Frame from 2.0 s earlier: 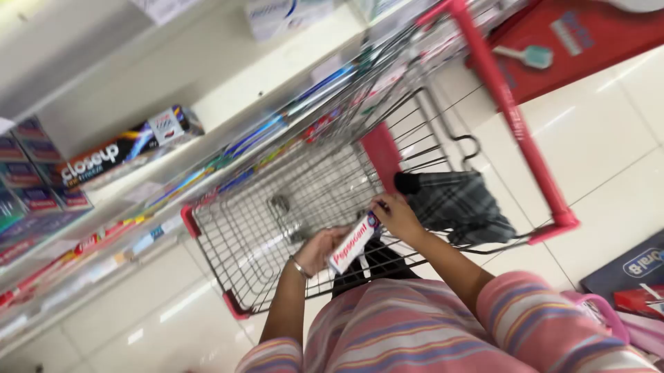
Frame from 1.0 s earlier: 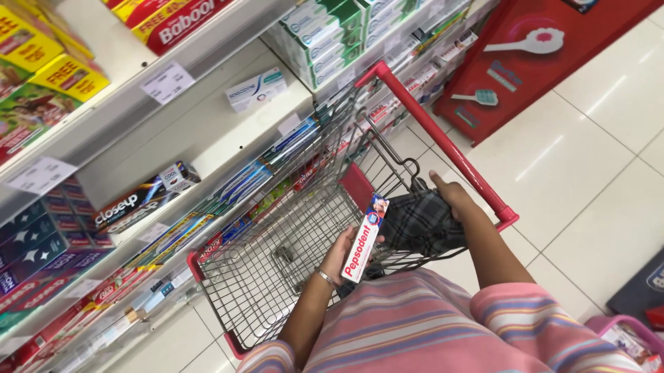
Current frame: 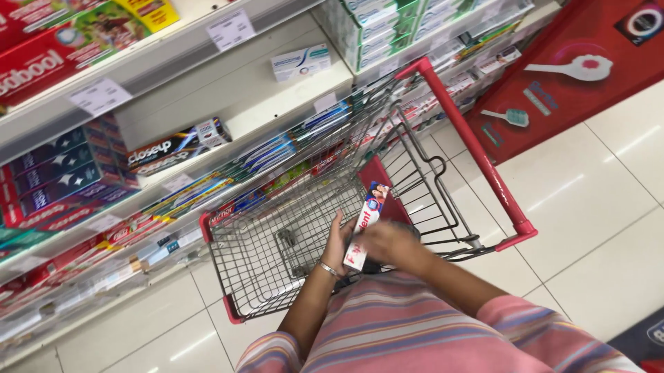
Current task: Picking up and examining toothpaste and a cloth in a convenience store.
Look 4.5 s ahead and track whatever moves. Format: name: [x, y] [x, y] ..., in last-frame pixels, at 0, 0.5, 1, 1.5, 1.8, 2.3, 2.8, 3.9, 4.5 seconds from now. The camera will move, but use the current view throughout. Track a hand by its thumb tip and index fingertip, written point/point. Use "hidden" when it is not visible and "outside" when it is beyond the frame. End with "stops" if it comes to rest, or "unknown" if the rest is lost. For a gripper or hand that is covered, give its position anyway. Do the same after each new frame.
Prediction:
white Pepsodent toothpaste box: [366, 225] [361, 230] [357, 236] [353, 237] [343, 228] [348, 238] [348, 227] [362, 226] [365, 229]
dark grey plaid cloth: [382, 252] [381, 245] [377, 249] [375, 228] [370, 235] [370, 223] [370, 228] [383, 229] [376, 234]
left hand: [337, 212]/[369, 216] [350, 225]/[359, 216] [347, 227]/[360, 236] [350, 233]/[362, 230] [333, 227]/[354, 229] [322, 222]/[358, 225] [342, 221]/[356, 224] [353, 227]/[365, 227] [352, 226]/[368, 233]
right hand: [366, 250]/[358, 241] [367, 224]/[362, 214] [361, 229]/[360, 220] [371, 205]/[372, 189] [356, 269]/[349, 261] [359, 256]/[346, 243] [358, 232]/[354, 223] [375, 235]/[371, 226] [372, 229]/[369, 218]

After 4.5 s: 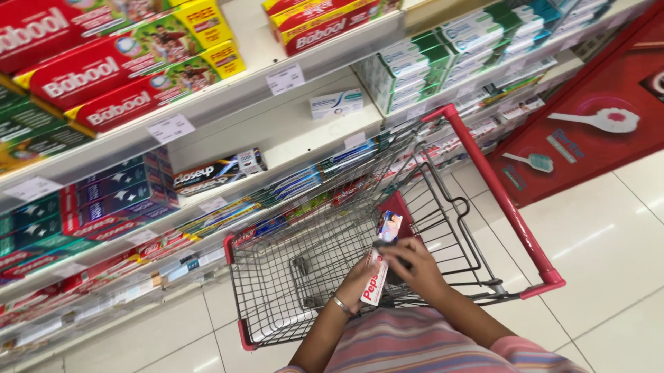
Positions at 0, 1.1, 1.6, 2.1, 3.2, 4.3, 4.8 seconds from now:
white Pepsodent toothpaste box: [381, 258] [454, 250] [404, 137] outside outside outside outside
dark grey plaid cloth: [392, 264] [446, 272] [418, 248] stops
left hand: [368, 254]/[383, 263] [448, 267]/[453, 250] [377, 156]/[388, 126] outside outside outside outside
right hand: [388, 259]/[386, 248] [477, 256]/[488, 236] [412, 158]/[420, 121] outside outside outside outside

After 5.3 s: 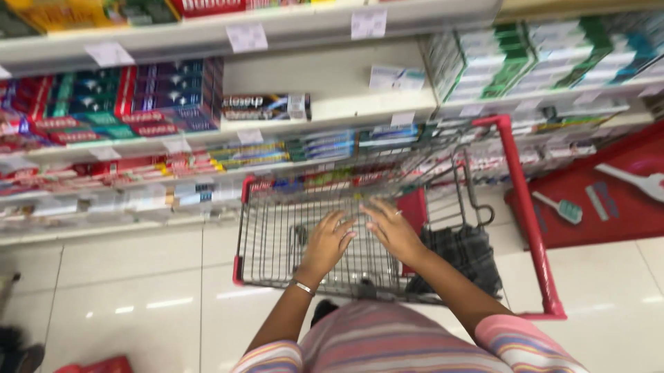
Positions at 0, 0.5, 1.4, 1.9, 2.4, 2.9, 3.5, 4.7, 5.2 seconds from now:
metal shopping cart with red handle: [379, 223] [372, 233] [330, 239] [336, 230] stops
red Babool toothpaste box: hidden hidden hidden hidden hidden outside outside [346, 252] [343, 221]
left hand: [356, 235]/[355, 220] [319, 296]/[316, 290] [275, 295]/[278, 293] [273, 280]/[278, 277] outside unknown
right hand: [368, 224]/[364, 203] [356, 303]/[362, 293] [316, 302]/[325, 293] [309, 282]/[320, 276] outside unknown

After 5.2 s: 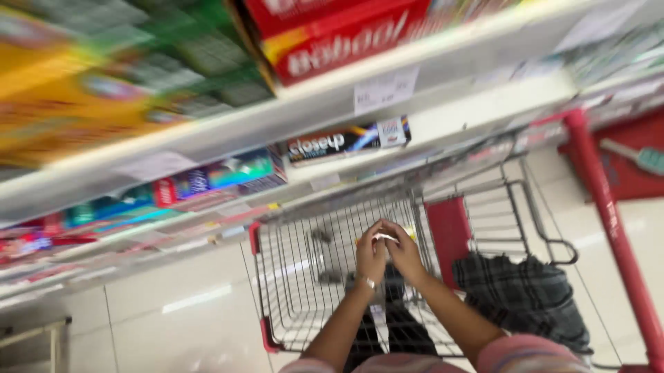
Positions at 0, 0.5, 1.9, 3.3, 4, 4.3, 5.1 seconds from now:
dark grey plaid cloth: [522, 300] [522, 300] [522, 300] [522, 300] [504, 309] [513, 296] outside
red Babool toothpaste box: hidden hidden [371, 243] [377, 248] [388, 255] [388, 255] hidden

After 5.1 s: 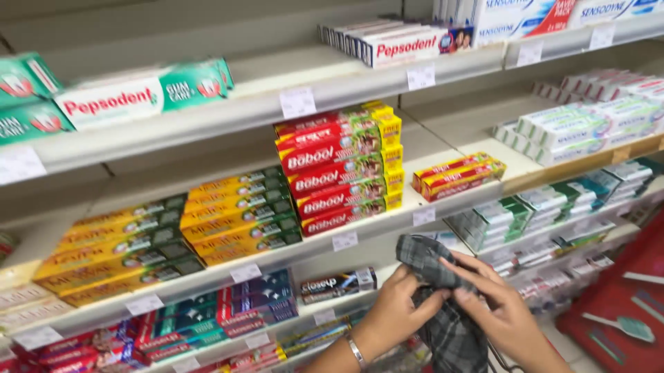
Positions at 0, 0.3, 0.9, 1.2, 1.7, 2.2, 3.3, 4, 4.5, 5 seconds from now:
dark grey plaid cloth: [441, 300] [406, 257] [342, 167] [348, 164] [349, 162] [326, 147] [353, 245] [373, 349] outside outside
left hand: [443, 301]/[444, 274] [410, 255]/[402, 241] [246, 135]/[247, 121] [241, 137]/[244, 124] [239, 142]/[244, 130] [246, 142]/[248, 135] [344, 208]/[316, 156] [355, 321]/[368, 319] outside/[352, 354] outside
right hand: [459, 294]/[445, 265] [425, 238]/[411, 213] [289, 91]/[302, 93] [285, 102]/[286, 109] [295, 110]/[278, 90] [276, 91]/[264, 94] [376, 149]/[362, 148] [394, 351]/[383, 330] [415, 364]/[399, 350] outside

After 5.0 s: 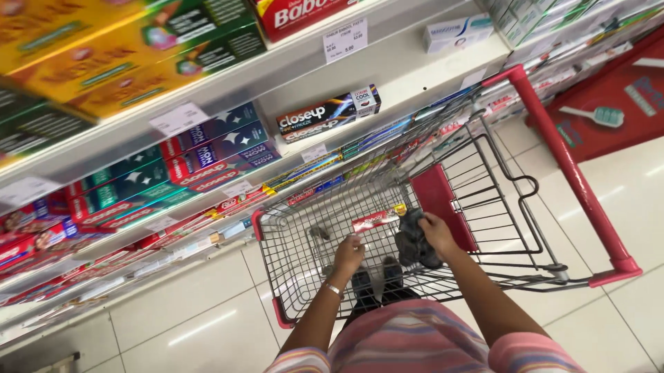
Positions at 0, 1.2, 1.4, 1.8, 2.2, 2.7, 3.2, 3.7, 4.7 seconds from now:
dark grey plaid cloth: [417, 239] [408, 232] [408, 222] [417, 240] [412, 252] [410, 266] [409, 255] [410, 267] [408, 261]
red Babool toothpaste box: [379, 219] [377, 221] [380, 227] [380, 241] [390, 254] [384, 254] [383, 260] [382, 252] [380, 253]
left hand: [363, 244]/[359, 238] [351, 225]/[354, 231] [359, 232]/[363, 235] [360, 247]/[375, 247] [368, 259]/[387, 259] [372, 269]/[383, 259] [365, 262]/[381, 251] [370, 266]/[389, 251] [372, 257]/[388, 251]
right hand: [420, 221]/[417, 216] [407, 213]/[407, 210] [407, 211]/[405, 206] [388, 258]/[386, 250] [408, 238]/[410, 229] [400, 247]/[400, 240] [402, 238]/[404, 228] [399, 240]/[405, 229] [392, 239]/[396, 224]

